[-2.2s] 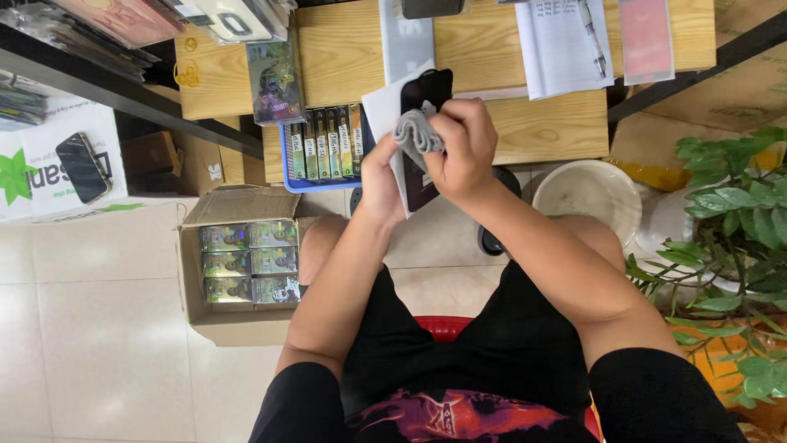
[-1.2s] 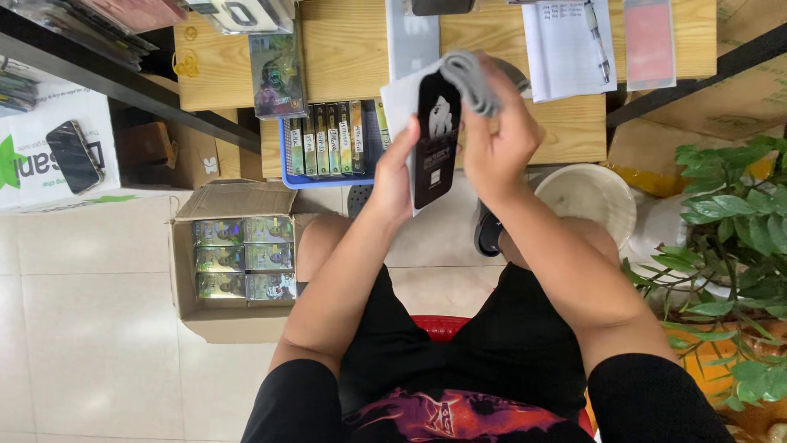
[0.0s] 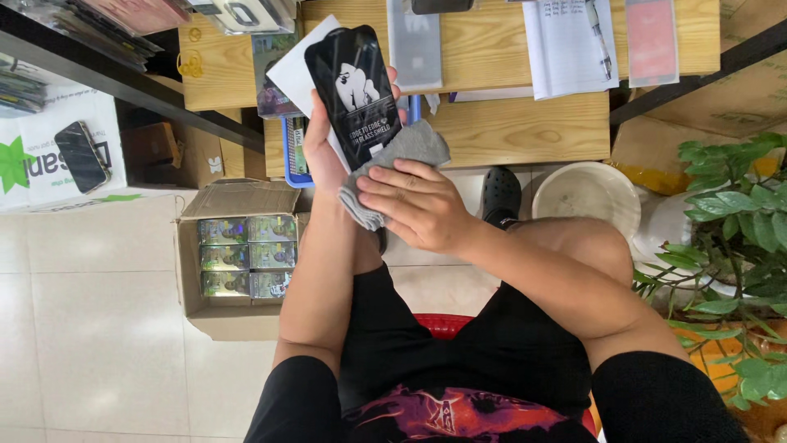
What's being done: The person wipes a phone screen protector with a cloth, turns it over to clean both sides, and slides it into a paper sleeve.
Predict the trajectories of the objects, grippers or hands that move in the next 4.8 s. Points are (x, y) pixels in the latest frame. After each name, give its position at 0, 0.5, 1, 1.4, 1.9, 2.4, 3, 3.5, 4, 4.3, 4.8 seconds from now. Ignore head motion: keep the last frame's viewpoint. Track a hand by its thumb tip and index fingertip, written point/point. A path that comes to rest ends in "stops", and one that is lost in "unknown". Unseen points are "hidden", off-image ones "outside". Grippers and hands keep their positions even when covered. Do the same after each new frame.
black glass screen protector: (355, 98) (344, 107) (385, 117) (415, 127) (386, 108) (443, 141) (438, 147) (399, 112) (367, 116) (416, 128) (405, 96)
gray cleaning cloth: (396, 166) (475, 128) (482, 119) (454, 111) (426, 137) (481, 94) (436, 130) (396, 180) (445, 146) (506, 66) (419, 121)
white paper sleeve: (299, 76) (280, 79) (330, 88) (370, 102) (338, 97) (414, 118) (402, 121) (347, 96) (309, 82) (370, 96) (361, 89)
left hand: (314, 92)/(377, 64) (297, 96)/(364, 64) (341, 101)/(404, 70) (382, 113)/(414, 87) (361, 99)/(394, 72) (422, 133)/(424, 118) (421, 137)/(439, 133) (367, 106)/(416, 91) (325, 101)/(390, 74) (385, 106)/(437, 87) (373, 106)/(414, 99)
right hand: (380, 215)/(361, 195) (509, 89)/(491, 84) (497, 93)/(502, 84) (458, 83)/(475, 82) (425, 118)/(444, 116) (490, 71)/(498, 69) (438, 122)/(448, 116) (406, 161)/(395, 164) (447, 137)/(462, 131) (514, 67)/(525, 48) (387, 162)/(377, 136)

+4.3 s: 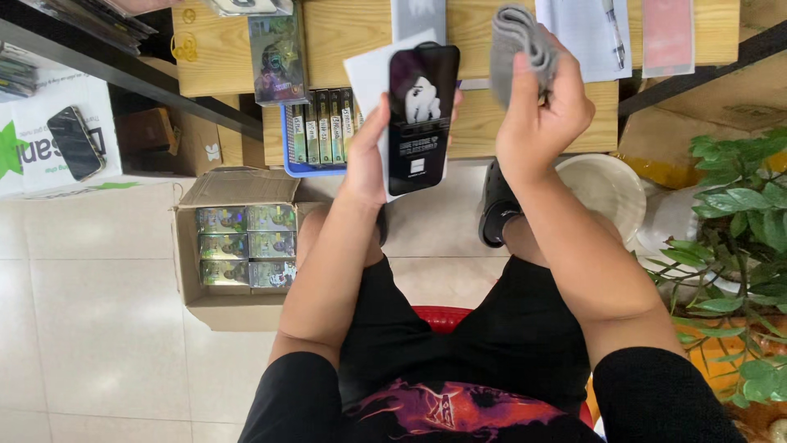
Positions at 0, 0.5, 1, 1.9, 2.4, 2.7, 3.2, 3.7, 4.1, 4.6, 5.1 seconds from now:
black glass screen protector: (421, 118) (410, 84) (352, 92) (392, 107) (404, 114) (407, 115) (407, 114) (400, 113) (402, 108) (417, 113) (439, 124)
gray cleaning cloth: (518, 54) (415, 115) (388, 175) (538, 96) (538, 75) (533, 71) (543, 60) (507, 48) (509, 39) stops
white paper sleeve: (373, 84) (364, 76) (286, 63) (332, 71) (344, 75) (347, 76) (351, 74) (344, 73) (342, 69) (361, 75) (387, 88)
left hand: (389, 95)/(443, 75) (376, 94)/(419, 87) (305, 75)/(374, 43) (343, 84)/(418, 57) (357, 90)/(430, 70) (359, 92)/(436, 73) (361, 89)/(431, 71) (356, 88)/(423, 65) (354, 83)/(425, 59) (375, 88)/(445, 76) (400, 101)/(464, 90)
right hand: (527, 55)/(539, 35) (390, 154)/(379, 127) (378, 218)/(360, 199) (598, 29)/(551, 61) (558, 49)/(562, 38) (548, 45)/(549, 32) (568, 5)/(568, 38) (523, 56)/outside (485, 60)/(476, 42) (479, 85)/(467, 67) (484, 86)/(476, 73)

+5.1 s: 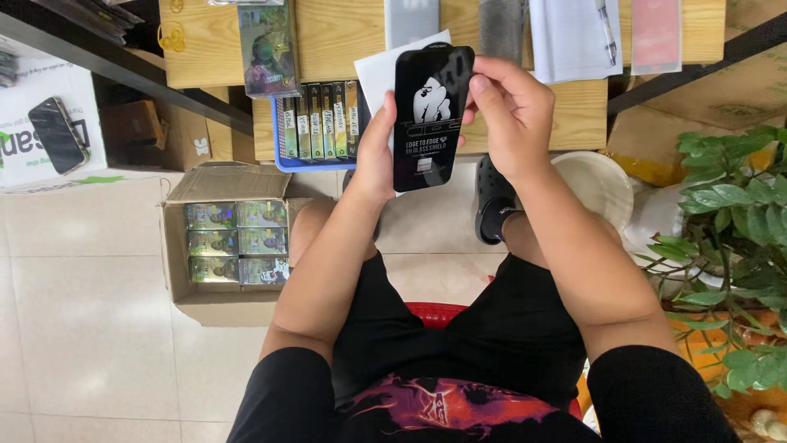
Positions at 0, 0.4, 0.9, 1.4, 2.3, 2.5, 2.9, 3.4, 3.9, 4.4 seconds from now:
black glass screen protector: (430, 118) (433, 116) (428, 121) (431, 118) (464, 160) (463, 159) (459, 156) (564, 72) (583, 79) (574, 91)
white paper sleeve: (379, 81) (386, 89) (372, 94) (381, 93) (427, 119) (429, 112) (422, 112) (444, 134) (461, 159) (456, 180)
left hand: (392, 95)/(455, 84) (399, 104)/(447, 80) (389, 105)/(449, 89) (397, 105)/(450, 85) (433, 117)/(498, 128) (432, 116)/(496, 129) (428, 114)/(493, 122) (444, 120)/(436, 144) (462, 153)/(441, 168) (461, 178)/(451, 173)
right hand: (475, 80)/(467, 67) (476, 79)/(467, 59) (474, 84)/(462, 63) (475, 80)/(466, 60) (514, 132)/(437, 80) (522, 122)/(442, 65) (507, 103)/(424, 85) (669, 2)/(568, 14) (693, 8)/(588, 5) (668, 23)/(557, 20)

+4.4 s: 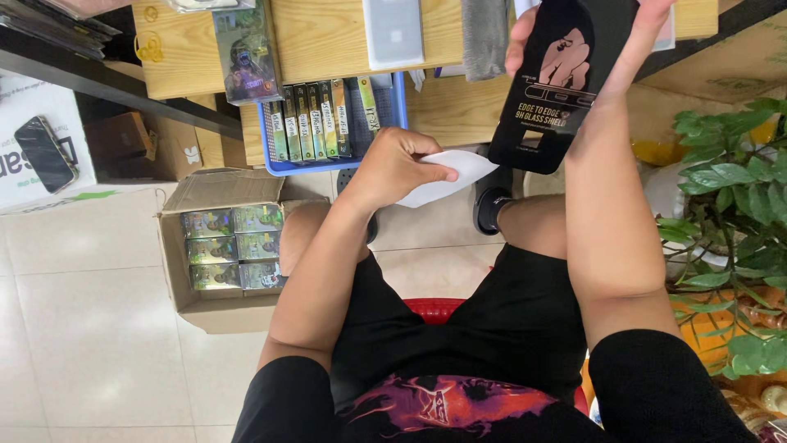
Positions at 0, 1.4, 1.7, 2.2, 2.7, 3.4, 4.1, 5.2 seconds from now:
black glass screen protector: (559, 80) (464, 84) (480, 71) hidden hidden hidden hidden hidden
white paper sleeve: (446, 176) (441, 185) (450, 178) (425, 157) (401, 126) (399, 75) (407, 77) (386, 64)
left hand: (451, 174)/(440, 170) (418, 112)/(440, 135) (400, 118)/(489, 128) (384, 106)/(460, 100) (393, 107)/(396, 91) (376, 79)/(348, 71) (392, 87)/(353, 84) (341, 70)/(341, 63)
right hand: (653, 2)/(537, 6) (525, 30)/(440, 36) (551, 23)/(464, 18) (495, 48)/(431, 75) (445, 72)/(425, 59) (417, 81)/(445, 59) (413, 82)/(469, 70) (433, 74)/(464, 3)

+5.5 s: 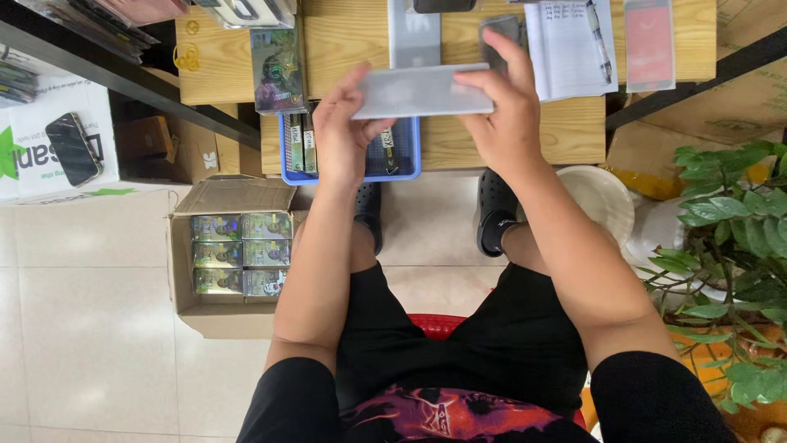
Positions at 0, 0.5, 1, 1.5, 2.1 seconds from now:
white paper sleeve: (423, 91) (435, 96) (433, 98) (427, 90) (455, 70)
left hand: (360, 97)/(367, 68) (421, 109)/(386, 97) (419, 107)/(382, 99) (388, 96)/(386, 87) (379, 94)/(351, 68)
right hand: (463, 96)/(456, 78) (441, 104)/(479, 67) (437, 102)/(471, 87) (464, 92)/(464, 78) (466, 81)/(464, 64)

